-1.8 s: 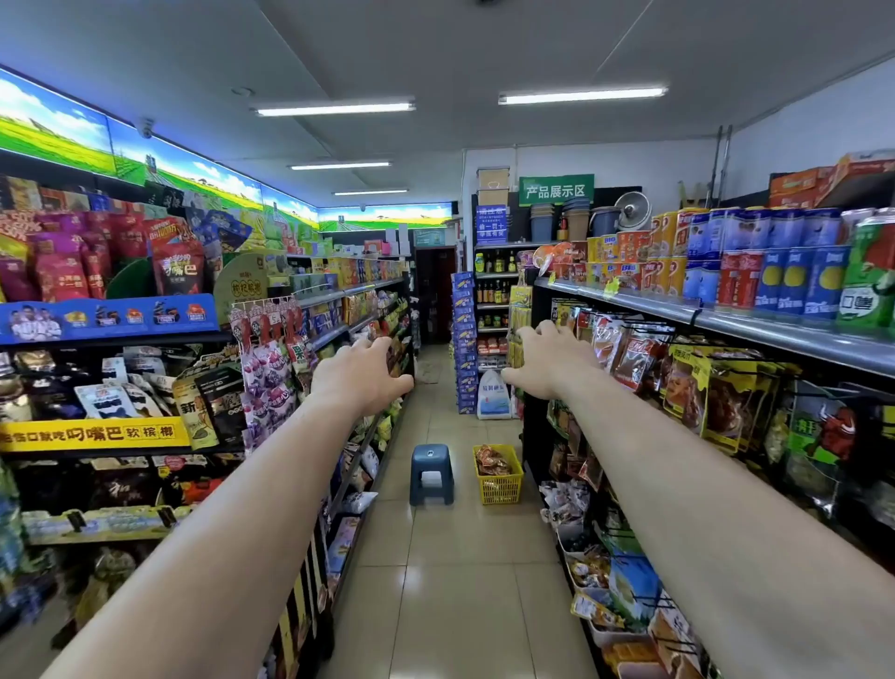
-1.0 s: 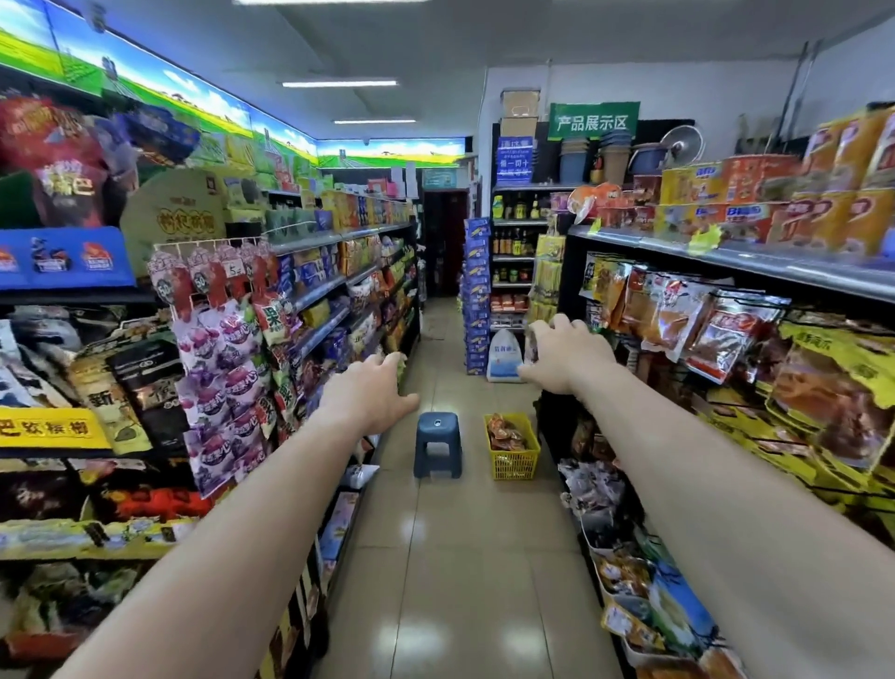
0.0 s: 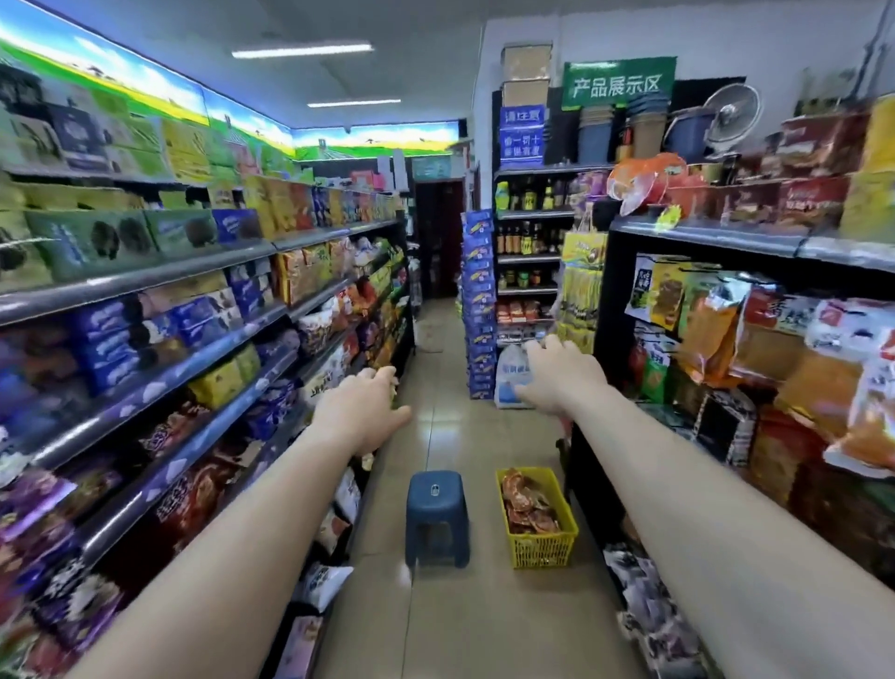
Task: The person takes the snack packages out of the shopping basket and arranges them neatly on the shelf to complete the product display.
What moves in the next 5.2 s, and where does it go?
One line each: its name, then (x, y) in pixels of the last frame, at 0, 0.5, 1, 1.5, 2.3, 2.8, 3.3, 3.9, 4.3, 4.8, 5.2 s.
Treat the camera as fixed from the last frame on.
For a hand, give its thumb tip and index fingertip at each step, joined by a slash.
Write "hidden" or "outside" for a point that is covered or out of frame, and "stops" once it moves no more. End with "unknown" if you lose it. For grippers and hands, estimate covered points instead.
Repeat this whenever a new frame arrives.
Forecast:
left hand: (409, 405)/(390, 364) (402, 323)/(391, 304) (422, 294)/(413, 280) (424, 279)/(417, 266) (453, 268)/(448, 258) (475, 259)/(469, 250) (502, 262)/(502, 254) (532, 274)/(539, 270) (549, 290)/(559, 283) (558, 304)/(570, 299) (572, 345)/(586, 342)
right hand: (510, 388)/(528, 360) (468, 315)/(480, 304) (471, 284)/(479, 276) (466, 273)/(475, 266) (483, 262)/(488, 257) (502, 253)/(508, 248) (524, 260)/(532, 256) (542, 274)/(555, 269) (544, 288)/(554, 283) (570, 314)/(584, 311) (585, 353)/(605, 354)

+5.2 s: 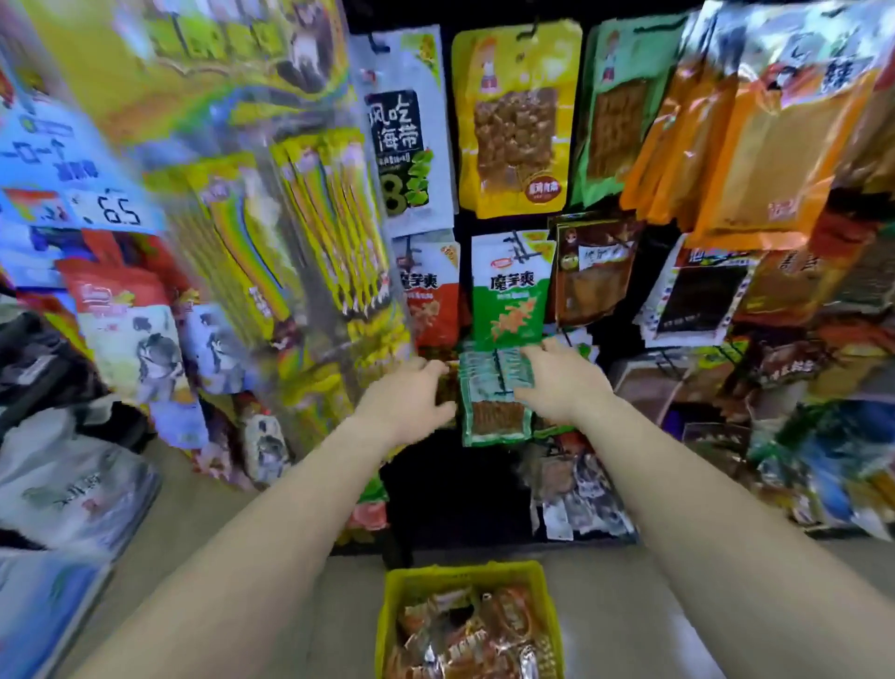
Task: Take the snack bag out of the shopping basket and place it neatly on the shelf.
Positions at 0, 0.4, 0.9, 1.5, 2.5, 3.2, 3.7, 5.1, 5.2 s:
orange sweet potato snack bag: hidden (512, 613) (512, 613) (512, 613) (512, 613) (512, 613) (500, 613) (496, 622) (490, 623)
left hand: (454, 400)/(443, 365) (481, 500)/(471, 471) (456, 586)/(447, 552) (451, 639)/(441, 609) (452, 613)/(453, 609) (448, 598)/(448, 600) (439, 591)/(439, 594) (441, 582)/(446, 586) (447, 586)/(453, 593)
right hand: (508, 386)/(521, 346) (526, 493)/(535, 464) (511, 569)/(519, 536) (481, 637)/(482, 610) (483, 608)/(482, 609) (509, 599)/(515, 597) (490, 633)/(530, 605) (501, 600)/(496, 606) (496, 592)/(491, 597)

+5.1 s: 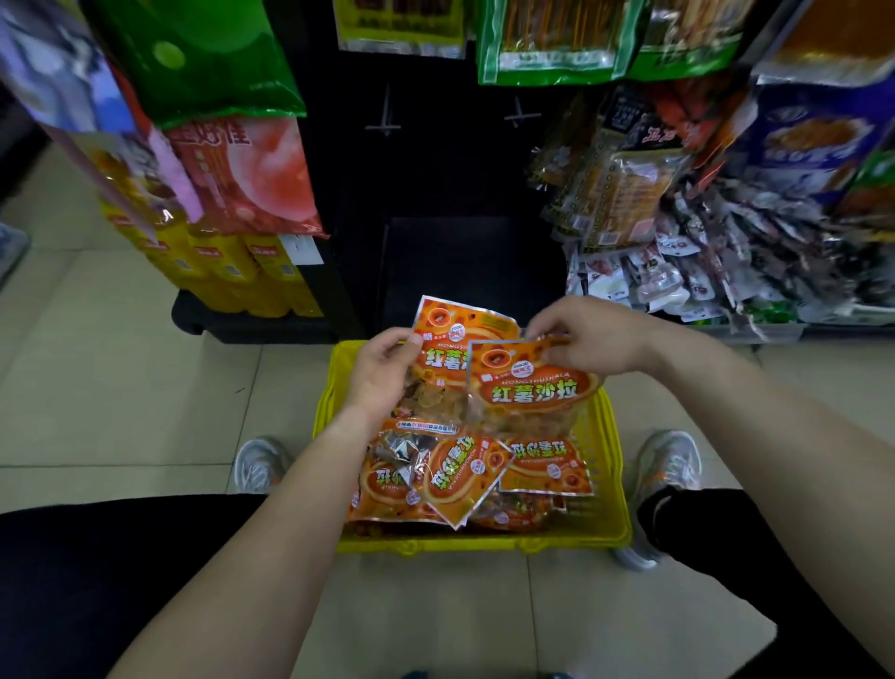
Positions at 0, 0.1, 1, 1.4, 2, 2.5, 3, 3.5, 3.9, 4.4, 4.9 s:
orange sweet potato snack bag: (445, 367) (438, 369) (459, 361) (440, 339) (457, 306) (459, 279) (448, 221) (423, 192) (413, 181) stops
orange sweet potato snack bag: (529, 392) (513, 395) (467, 361) (448, 342) (461, 305) (465, 277) (450, 222) (424, 195) (414, 186) stops
left hand: (419, 335)/(429, 342) (430, 341)/(442, 349) (434, 354)/(438, 346) (407, 325)/(410, 320) (426, 289)/(430, 280) (438, 270)/(425, 266) (439, 245)/(414, 227) (420, 301)/(418, 286) (415, 289)/(413, 275) (413, 283)/(410, 272) (411, 280)/(407, 269)
right hand: (539, 357)/(530, 364) (528, 347)/(519, 351) (482, 341)/(525, 303) (463, 376)/(481, 343) (462, 332)/(469, 307) (476, 300)/(491, 299) (454, 254)/(465, 235) (430, 219)/(441, 201) (426, 207)/(440, 193) (435, 193)/(448, 211) (430, 218)/(437, 198)

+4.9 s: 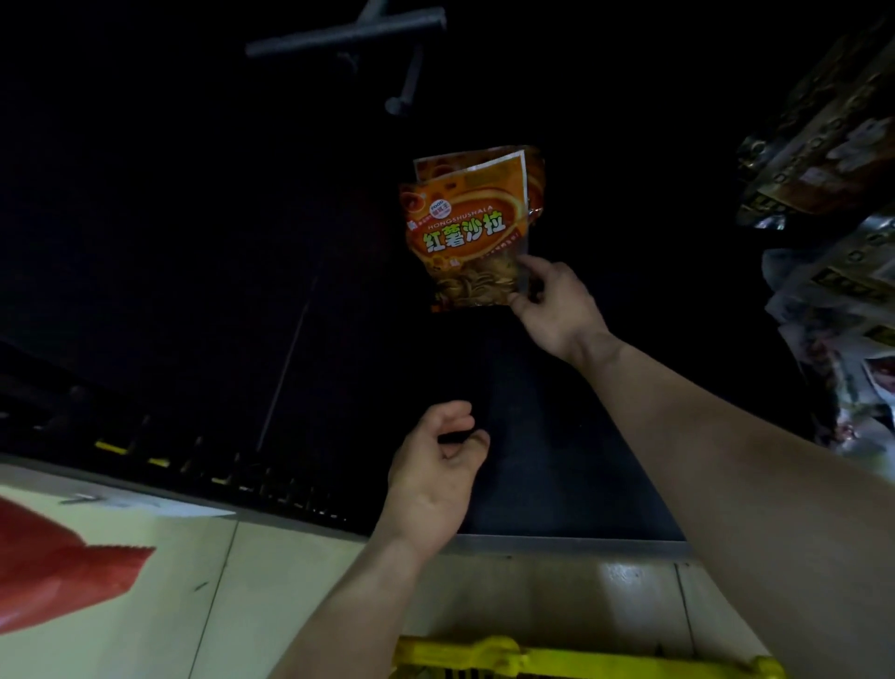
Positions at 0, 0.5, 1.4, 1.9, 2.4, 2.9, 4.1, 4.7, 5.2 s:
left hand: (479, 430)/(471, 403) (491, 475)/(482, 447) outside outside outside outside outside outside outside
right hand: (511, 292)/(522, 252) (562, 400)/(568, 345) outside outside outside outside outside outside outside

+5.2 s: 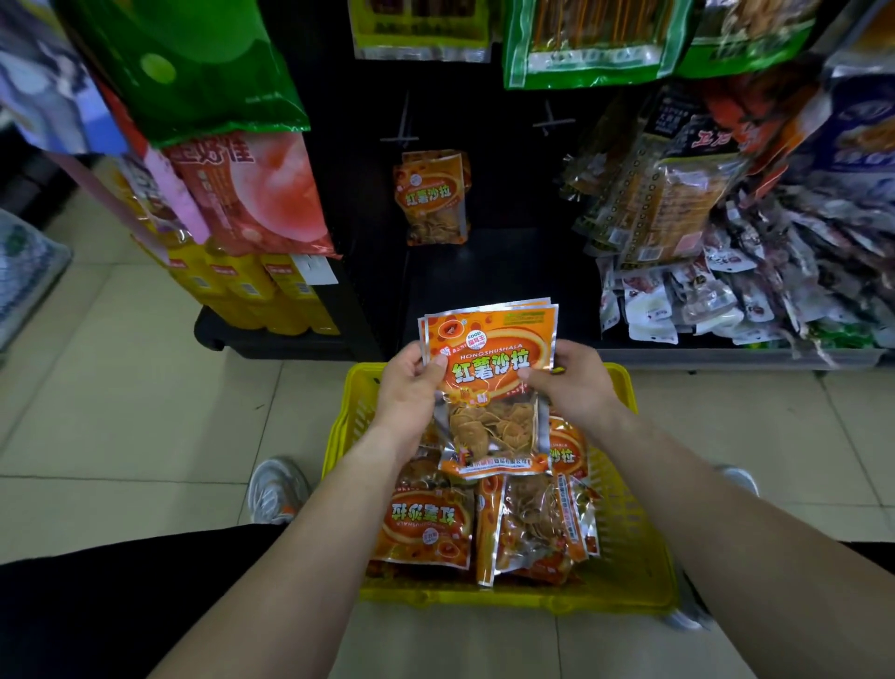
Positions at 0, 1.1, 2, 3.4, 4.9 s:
orange sweet potato snack bag: (485, 382) (434, 200) (431, 209) stops
orange sweet potato snack bag: (492, 391) (430, 226) stops
orange sweet potato snack bag: (411, 439) (411, 439) (411, 439) (437, 410) (428, 420)
left hand: (440, 352)/(450, 346) (436, 275)/(423, 246) (442, 273)/(432, 245) (420, 379)/(422, 375) (396, 408)/(394, 413)
right hand: (517, 368)/(522, 357) (446, 212)/(453, 209) (469, 242)/(464, 237) (453, 392)/(453, 394) (469, 503)/(481, 477)

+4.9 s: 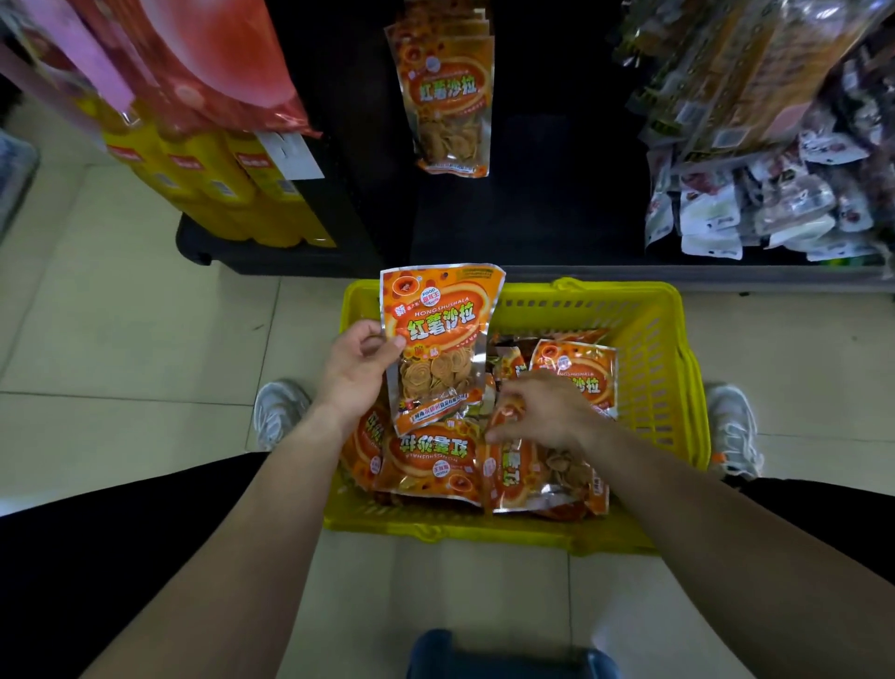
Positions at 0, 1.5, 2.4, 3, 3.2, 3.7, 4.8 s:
orange sweet potato snack bag: (439, 346) (422, 306) (482, 355) (490, 368) (491, 351) (481, 346) (520, 161)
orange sweet potato snack bag: (531, 462) (603, 334) (536, 350) (503, 370) (502, 354) (489, 348) (523, 143)
left hand: (400, 334)/(398, 339) (394, 282)/(404, 285) (443, 287)/(435, 298) (438, 290)/(449, 297) (433, 284)/(445, 292) (416, 274)/(427, 284) (407, 247)/(396, 236)
right hand: (483, 438)/(497, 409) (609, 262)/(608, 281) (511, 325)/(524, 298) (551, 260)/(560, 320) (520, 298)/(525, 298) (518, 307)/(516, 307) (538, 177)/(560, 157)

